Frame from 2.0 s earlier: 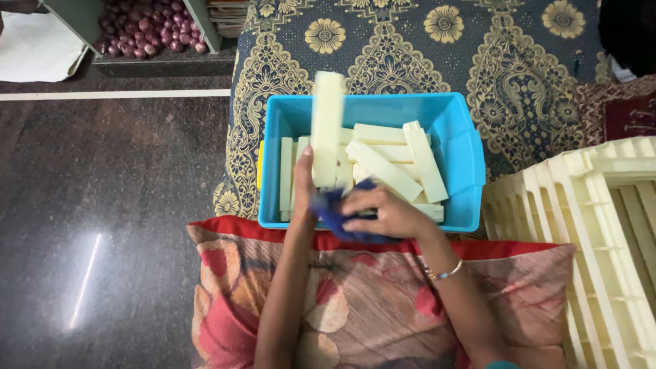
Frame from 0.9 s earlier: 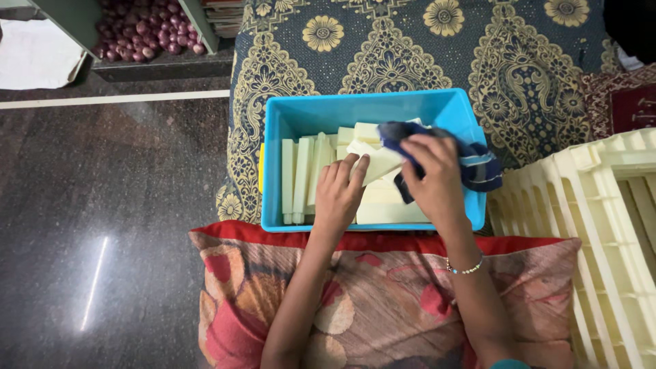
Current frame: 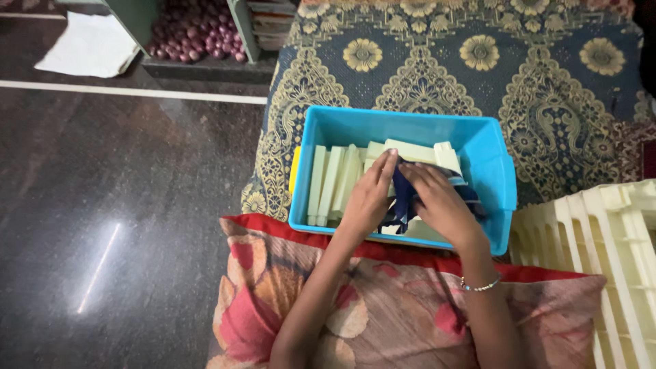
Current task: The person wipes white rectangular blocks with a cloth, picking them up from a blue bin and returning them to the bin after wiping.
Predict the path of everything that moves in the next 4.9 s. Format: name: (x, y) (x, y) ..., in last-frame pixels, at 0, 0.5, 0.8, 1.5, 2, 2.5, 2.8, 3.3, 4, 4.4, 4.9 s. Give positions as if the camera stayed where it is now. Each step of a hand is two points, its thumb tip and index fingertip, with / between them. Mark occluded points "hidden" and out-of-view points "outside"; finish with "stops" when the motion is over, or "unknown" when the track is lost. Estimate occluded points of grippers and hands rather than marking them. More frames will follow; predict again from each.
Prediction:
white rectangular plastic block: (410, 169) (412, 199) (405, 213) (404, 149) (396, 159) (410, 169) (400, 167) (430, 177) (396, 165) (382, 164) (372, 188)
navy blue striped cloth: (420, 192) (418, 217) (419, 213) (449, 162) (459, 148) (449, 155) (451, 168) (452, 153) (450, 147) (404, 172) (393, 185)
left hand: (392, 194)/(396, 151) (393, 219)/(401, 170) (408, 228)/(424, 193) (389, 140)/(380, 131) (376, 156)/(370, 159) (411, 187)/(397, 168) (398, 180)/(380, 164) (437, 203)/(429, 182) (384, 164)/(370, 157) (376, 161)/(366, 155) (361, 180)/(356, 172)
right hand: (418, 204)/(403, 167) (417, 231)/(417, 195) (430, 228)/(432, 199) (469, 152)/(473, 144) (463, 156)/(467, 147) (462, 158)/(466, 152) (468, 170)/(473, 148) (466, 156)/(468, 139) (468, 155)/(474, 143) (403, 190)/(409, 145) (390, 209)/(397, 168)

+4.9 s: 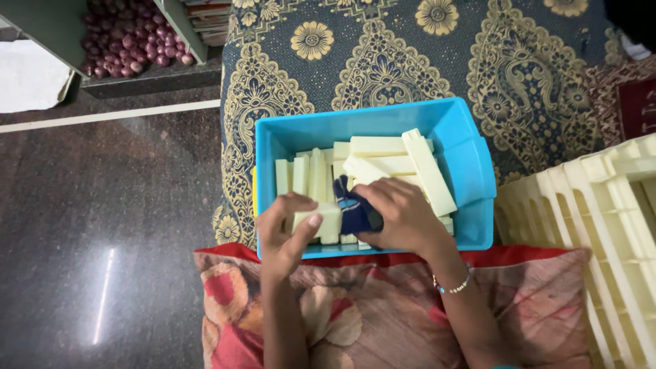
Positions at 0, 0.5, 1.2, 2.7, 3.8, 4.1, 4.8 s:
white rectangular plastic block: (333, 219) (261, 254) (327, 160) (403, 140) (328, 161) (333, 140) (318, 147)
navy blue striped cloth: (357, 208) (410, 251) (380, 198) (394, 185) (381, 198) (377, 211) (377, 207)
left hand: (317, 216)/(310, 207) (196, 266)/(208, 254) (350, 216)/(324, 197) (382, 178)/(363, 167) (355, 187)/(360, 156) (356, 177)/(356, 162) (360, 168)/(357, 147)
right hand: (359, 233)/(356, 190) (414, 241)/(415, 202) (398, 177)/(396, 166) (421, 181)/(404, 157) (377, 202)/(391, 153) (371, 212)/(380, 189) (387, 190)/(388, 172)

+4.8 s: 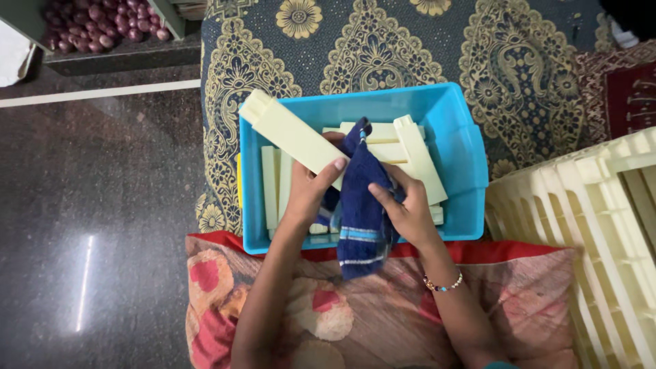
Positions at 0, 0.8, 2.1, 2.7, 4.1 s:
white rectangular plastic block: (297, 138) (257, 195) (324, 149) (344, 144) (303, 154)
navy blue striped cloth: (362, 203) (417, 211) (374, 176) (379, 176) (328, 180)
left hand: (343, 162)/(341, 138) (294, 195)/(294, 187) (330, 157)/(326, 139) (340, 164)/(356, 143) (273, 166)/(292, 141)
right hand: (372, 185)/(374, 165) (505, 206)/(493, 175) (385, 184)/(379, 154) (357, 200)/(354, 190) (344, 208)/(354, 157)

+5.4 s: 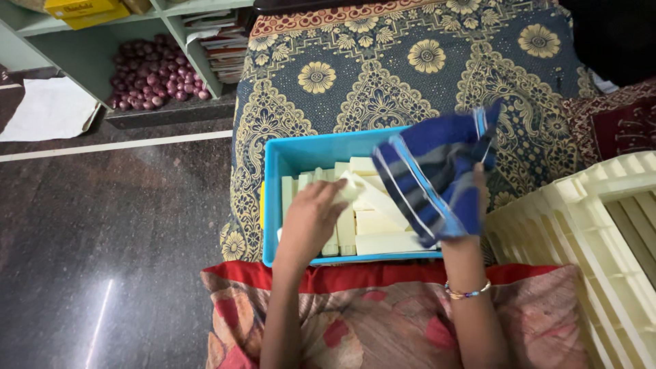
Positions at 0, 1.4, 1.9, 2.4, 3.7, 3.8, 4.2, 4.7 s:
white rectangular plastic block: (305, 212) (324, 234) (420, 213) (360, 254) (354, 233) (358, 235) (365, 225) (368, 228)
navy blue striped cloth: (436, 172) (356, 236) (485, 218) (434, 268) (466, 182) (466, 180) (449, 182) (406, 199)
left hand: (345, 205)/(343, 182) (357, 249)/(359, 224) (383, 244)/(351, 206) (319, 257)/(317, 257) (331, 184)/(324, 177) (337, 184)/(329, 176) (344, 185)/(337, 178) (351, 189)/(333, 175)
right hand: (488, 165)/(460, 155) (404, 234)/(405, 201) (518, 213)/(530, 194) (454, 260)/(473, 239) (485, 185)/(501, 172) (482, 188)/(500, 175) (454, 195)/(470, 181) (415, 200)/(415, 194)

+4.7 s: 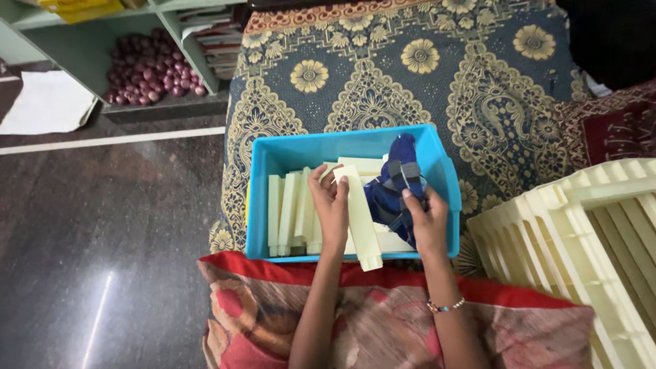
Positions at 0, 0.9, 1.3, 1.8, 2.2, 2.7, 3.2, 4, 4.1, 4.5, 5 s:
white rectangular plastic block: (358, 217) (364, 229) (367, 235) (371, 233) (372, 235) (389, 236) (373, 217) (314, 185) (306, 186) (329, 194) (344, 223)
navy blue striped cloth: (396, 190) (389, 188) (390, 190) (390, 188) (387, 194) (396, 190) (383, 195) (358, 217) (358, 215) (371, 191) (375, 192)
left hand: (343, 179)/(325, 165) (373, 196)/(359, 172) (383, 206)/(367, 171) (383, 204)/(358, 170) (369, 200)/(359, 206) (395, 234)/(374, 223) (376, 220)/(358, 192) (324, 201)/(303, 184) (323, 200)/(288, 192) (360, 187)/(319, 168) (375, 212)/(345, 194)
right hand: (405, 191)/(405, 185) (405, 191)/(396, 184) (395, 193)/(395, 184) (394, 191)/(396, 183) (387, 193)/(396, 183) (403, 192)/(408, 182) (385, 200)/(394, 185) (368, 220)/(367, 207) (369, 218)/(366, 207) (387, 204)/(387, 178) (393, 201)/(416, 167)

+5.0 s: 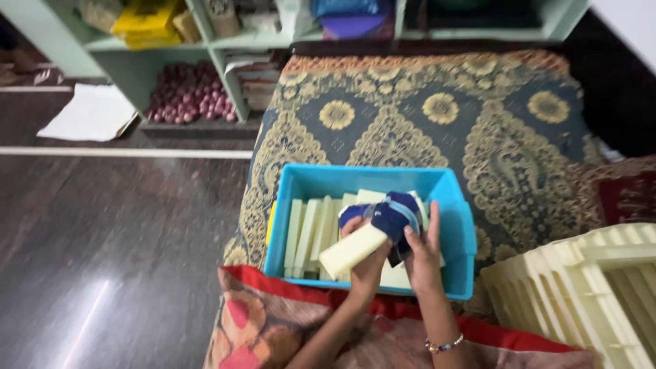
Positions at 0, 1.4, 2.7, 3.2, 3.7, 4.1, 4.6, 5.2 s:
white rectangular plastic block: (357, 247) (352, 229) (353, 204) (360, 203) (362, 213) (354, 205) (234, 217) (347, 240)
navy blue striped cloth: (390, 220) (399, 223) (371, 234) (382, 233) (373, 245) (369, 237) (358, 237) (463, 270)
left hand: (388, 240)/(361, 220) (373, 229)/(369, 219) (348, 222)/(356, 207) (360, 234)/(366, 206) (378, 247)/(370, 218) (367, 233)/(356, 210) (275, 242)/(243, 225) (354, 276)/(329, 235)
right hand: (407, 230)/(430, 201) (397, 228)/(406, 218) (399, 257)/(381, 213) (388, 252)/(395, 221) (382, 255)/(379, 222) (377, 251)/(374, 219) (386, 237)/(381, 226) (450, 277)/(456, 258)

